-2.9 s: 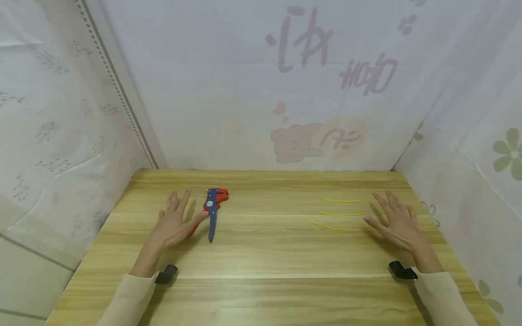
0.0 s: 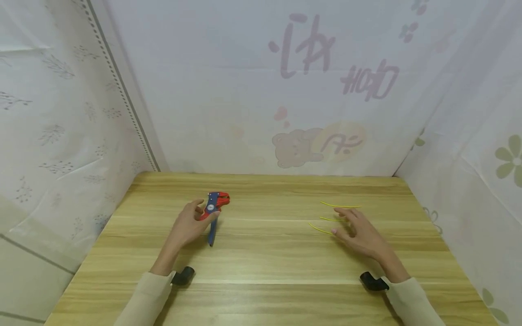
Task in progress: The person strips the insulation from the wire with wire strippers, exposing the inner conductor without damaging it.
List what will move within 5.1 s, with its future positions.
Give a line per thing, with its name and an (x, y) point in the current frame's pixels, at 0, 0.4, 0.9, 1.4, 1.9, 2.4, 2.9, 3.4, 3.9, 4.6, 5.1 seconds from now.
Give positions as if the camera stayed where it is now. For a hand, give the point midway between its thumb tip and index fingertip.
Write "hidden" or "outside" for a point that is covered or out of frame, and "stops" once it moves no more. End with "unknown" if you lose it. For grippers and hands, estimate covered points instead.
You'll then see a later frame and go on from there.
short yellow wire: (330, 233) (330, 233) (330, 233) (328, 233) (329, 233) (328, 233) (328, 234) (326, 230) (327, 228) (325, 224) (327, 223)
left hand: (203, 207) (206, 209) (206, 215) (206, 218) (206, 218) (206, 220) (209, 224) (210, 225) (209, 227) (213, 228) (219, 221)
right hand: (329, 221) (323, 226) (322, 232) (322, 235) (322, 234) (322, 235) (322, 235) (322, 233) (323, 229) (321, 228) (320, 225)

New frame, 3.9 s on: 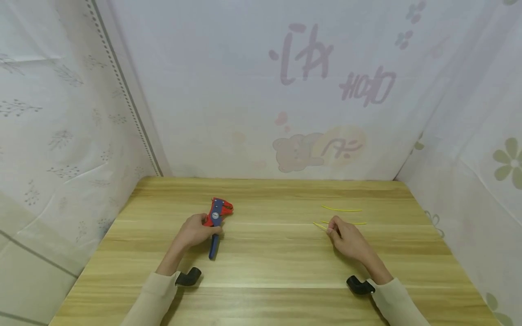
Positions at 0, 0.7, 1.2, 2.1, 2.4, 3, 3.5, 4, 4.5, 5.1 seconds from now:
red and blue wire stripper: (214, 218) (215, 219) (220, 218) (225, 217) (227, 218) (229, 217) (235, 218) (236, 220) (242, 220) (248, 220)
short yellow wire: (328, 231) (325, 227) (327, 226) (323, 222) (322, 220) (318, 218) (314, 215) (311, 214) (309, 211) (307, 207)
left hand: (211, 230) (214, 231) (221, 224) (231, 224) (234, 227) (237, 224) (240, 226) (244, 230) (250, 231) (256, 230)
right hand: (324, 232) (322, 231) (321, 229) (316, 223) (315, 223) (309, 220) (306, 218) (304, 216) (302, 213) (299, 210)

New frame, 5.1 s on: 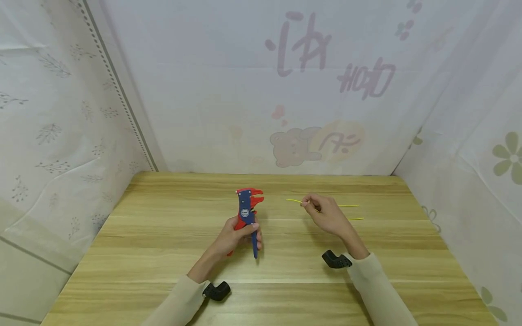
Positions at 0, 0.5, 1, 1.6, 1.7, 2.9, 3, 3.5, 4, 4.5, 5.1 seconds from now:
red and blue wire stripper: (245, 216) (249, 214) (254, 214) (258, 213) (258, 212) (262, 213) stops
short yellow wire: (304, 203) (301, 201) (299, 198) (297, 195) stops
left hand: (253, 226) (258, 225) (262, 225) (267, 224) (268, 223) (271, 223) (271, 224) (271, 223) (270, 224) (268, 223) (271, 226)
right hand: (297, 206) (294, 204) (292, 200) stops

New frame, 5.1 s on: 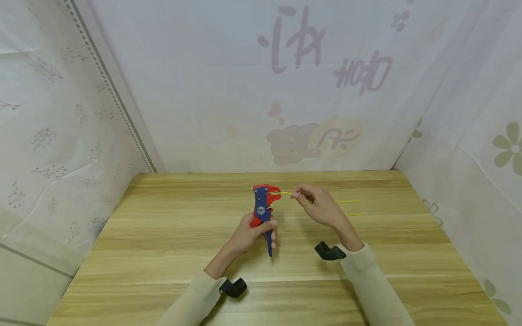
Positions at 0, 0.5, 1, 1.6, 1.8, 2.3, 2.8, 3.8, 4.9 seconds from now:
red and blue wire stripper: (261, 213) (259, 215) (253, 216) (252, 219) stops
short yellow wire: (294, 194) (295, 194) (300, 195) (308, 200) (311, 201) (318, 203) (327, 208) (340, 220) (347, 226)
left hand: (270, 225) (268, 225) (263, 227) (260, 230) stops
right hand: (287, 198) (289, 198) (292, 199) (301, 204) (304, 204) (312, 206) (320, 210) (338, 224) (344, 227)

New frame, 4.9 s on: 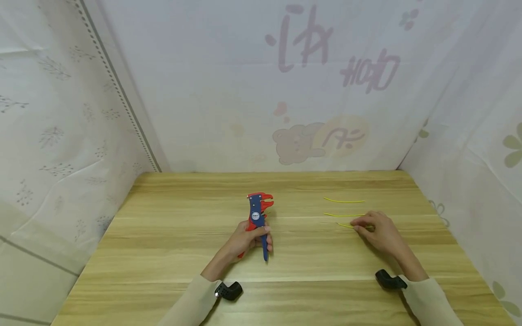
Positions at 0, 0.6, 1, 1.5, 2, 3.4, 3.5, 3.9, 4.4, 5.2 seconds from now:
short yellow wire: (347, 216) (347, 216) (347, 216) (345, 216) (345, 216) (340, 213) (340, 212) (336, 208) (333, 207) (324, 202)
right hand: (350, 228) (346, 218) (342, 216) (340, 217) (340, 217) (333, 215) (332, 214) (330, 211) (327, 209) (317, 205)

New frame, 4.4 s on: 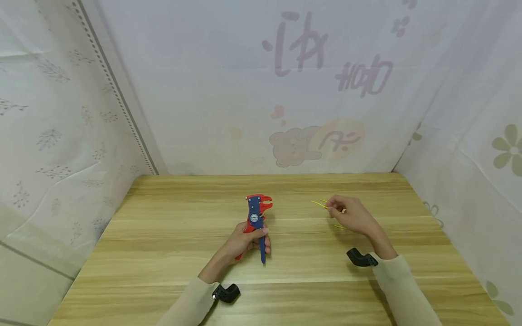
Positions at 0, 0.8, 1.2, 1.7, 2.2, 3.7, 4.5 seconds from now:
short yellow wire: (329, 208) (320, 203) (315, 201) (310, 199) (305, 202) (297, 207) (296, 207)
left hand: (263, 232) (266, 232) (267, 232) (269, 232) (270, 233) (271, 239) (270, 241)
right hand: (323, 211) (313, 206) (309, 204) (303, 204) (298, 206) (291, 210) (290, 211)

